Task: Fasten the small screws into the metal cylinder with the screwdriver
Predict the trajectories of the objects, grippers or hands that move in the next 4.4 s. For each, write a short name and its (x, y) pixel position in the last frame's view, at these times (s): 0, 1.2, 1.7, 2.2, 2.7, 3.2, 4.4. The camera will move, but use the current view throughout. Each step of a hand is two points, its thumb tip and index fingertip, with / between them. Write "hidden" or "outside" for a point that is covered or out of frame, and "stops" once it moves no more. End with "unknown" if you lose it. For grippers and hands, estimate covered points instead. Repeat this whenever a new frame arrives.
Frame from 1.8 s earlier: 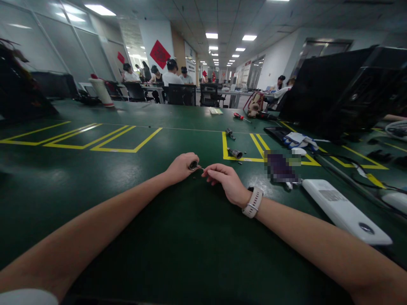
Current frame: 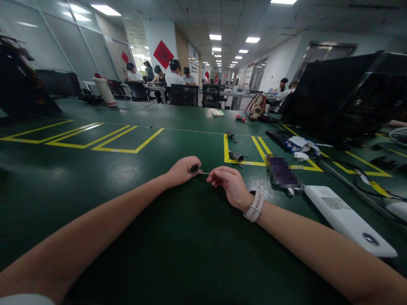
right hand: (215, 173)/(212, 176) (205, 180)/(201, 181) (205, 179)/(200, 180) (207, 177)/(203, 180) (210, 172)/(206, 174) stops

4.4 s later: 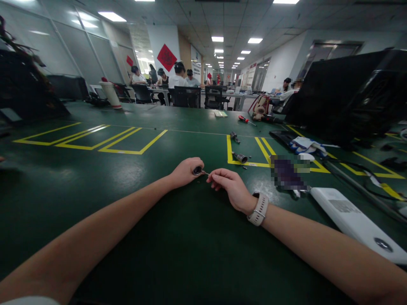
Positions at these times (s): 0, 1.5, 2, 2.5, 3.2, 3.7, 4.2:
metal cylinder: (197, 170) (196, 167) (196, 166) (197, 166) (188, 159) (184, 156) (182, 155)
purple-handled screwdriver: (212, 176) (218, 176) (216, 181) (211, 193) (218, 175) (196, 176) (214, 235)
left hand: (206, 173)/(200, 173) (202, 170)/(199, 170) (201, 169)/(199, 169) (201, 170)/(199, 169) (195, 160)/(191, 161) (191, 156)/(188, 157) (189, 156)/(184, 156)
right hand: (213, 176)/(209, 179) (221, 175)/(219, 181) (220, 178)/(220, 186) (209, 195)/(209, 203) (214, 179)/(212, 172) (193, 184)/(191, 179) (220, 249)/(209, 256)

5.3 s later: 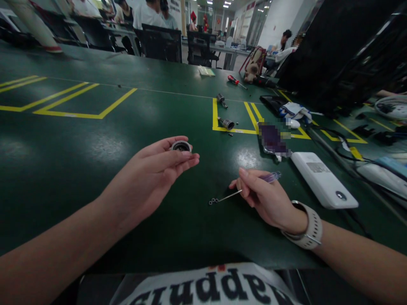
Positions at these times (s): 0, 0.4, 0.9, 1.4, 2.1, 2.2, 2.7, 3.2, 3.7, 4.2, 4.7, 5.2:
metal cylinder: (181, 149) (188, 158) (199, 170) (203, 176) (200, 179) (200, 179) (200, 180) (199, 179) (197, 177) (200, 171) (206, 175) (204, 179)
purple-handled screwdriver: (249, 187) (257, 194) (259, 211) (241, 206) (235, 211) (235, 211) (235, 208) (253, 204) (255, 187) (251, 209) (248, 207) (243, 212)
small metal ring nut: (217, 200) (222, 201) (213, 187) (206, 181) hidden hidden hidden hidden hidden hidden hidden hidden
small metal ring nut: (213, 200) (213, 200) (213, 200) (213, 200) (213, 200) (213, 200) (213, 200) (213, 200) (213, 200) (219, 196) (212, 177) hidden
left hand: (192, 154)/(189, 142) (193, 163)/(195, 146) (203, 180)/(207, 161) (208, 186)/(212, 167) (208, 178)/(209, 172) (207, 178)/(209, 172) (208, 179)/(210, 174) (207, 178)/(209, 174) (204, 175)/(206, 172) (207, 179)/(207, 161) (212, 184)/(213, 167) (212, 184)/(214, 171)
right hand: (239, 168)/(245, 195) (231, 182)/(246, 210) (239, 209)/(243, 223) (231, 214)/(222, 213) (226, 220)/(214, 215) (225, 221)/(214, 216) (227, 216)/(215, 212) (238, 203)/(235, 214) (240, 176)/(241, 196) (232, 199)/(238, 217) (234, 207)/(226, 207) (226, 213)/(220, 211)

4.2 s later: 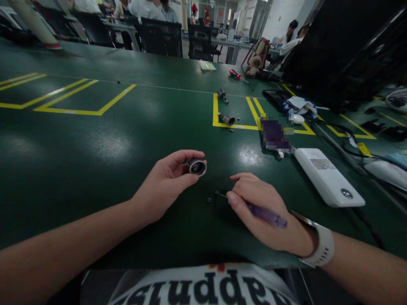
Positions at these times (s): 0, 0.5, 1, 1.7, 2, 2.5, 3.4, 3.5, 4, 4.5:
metal cylinder: (197, 167) (203, 171) (202, 176) (203, 177) (204, 177) (196, 164) (203, 170) (205, 173) (204, 177) (204, 178)
purple-handled screwdriver: (249, 207) (246, 205) (241, 210) (241, 214) (238, 216) (248, 188) (246, 201) (245, 200) (243, 206) (241, 209)
small metal ring nut: (216, 193) (209, 173) hidden hidden hidden hidden hidden hidden hidden hidden
small metal ring nut: (209, 200) (209, 200) (209, 200) (209, 200) (209, 200) (209, 200) (206, 172) hidden hidden hidden
left hand: (204, 176)/(204, 157) (209, 181)/(210, 163) (210, 180)/(212, 168) (210, 179)/(213, 168) (212, 179)/(214, 168) (205, 169)/(201, 153) (208, 176)/(207, 160) (208, 179)/(210, 163) (208, 177)/(213, 168) (206, 175)/(212, 166)
right hand: (229, 197)/(235, 215) (231, 205)/(223, 205) (223, 211)/(216, 209) (222, 213)/(216, 212) (221, 211)/(216, 212) (232, 178)/(232, 200) (232, 202)/(225, 205) (229, 203)/(222, 202) (224, 208)/(217, 203) (224, 210)/(216, 207)

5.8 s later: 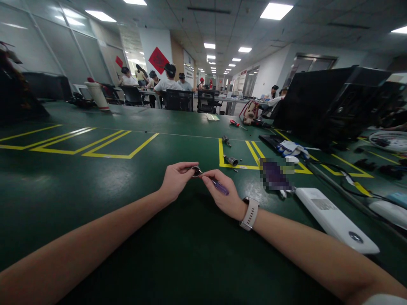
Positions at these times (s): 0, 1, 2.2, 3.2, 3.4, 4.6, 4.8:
metal cylinder: (196, 171) (189, 173) (186, 172) (187, 173) stops
purple-handled screwdriver: (213, 181) (214, 180) (207, 182) (204, 177) stops
left hand: (198, 169)/(199, 164) (197, 176)/(190, 170) (198, 173)/(190, 175) (197, 175)/(191, 176) stops
right hand: (205, 180)/(200, 178) (205, 176)/(208, 181) (202, 183)/(194, 184) (209, 177)/(201, 179) (208, 178)/(200, 180) (209, 178)/(202, 181) (211, 177)/(204, 180)

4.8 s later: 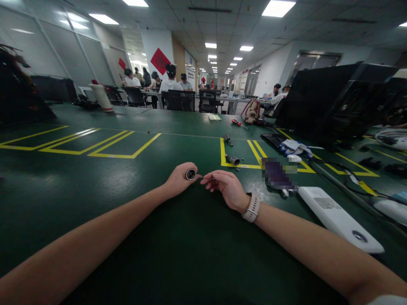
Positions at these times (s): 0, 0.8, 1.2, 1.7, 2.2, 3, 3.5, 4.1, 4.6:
metal cylinder: (190, 175) (191, 176) (193, 180) (194, 180) (193, 179) (193, 179) (195, 181) stops
purple-handled screwdriver: (206, 178) (206, 178) (209, 180) (211, 179) (213, 178) (212, 180) stops
left hand: (200, 176)/(194, 177) (200, 178)/(195, 179) (202, 184)/(198, 185) stops
right hand: (212, 175)/(205, 178) (213, 175)/(205, 178) (214, 177)/(206, 181) (215, 176)/(209, 181) (218, 175)/(213, 179) (216, 176)/(210, 181) (217, 177)/(212, 184) stops

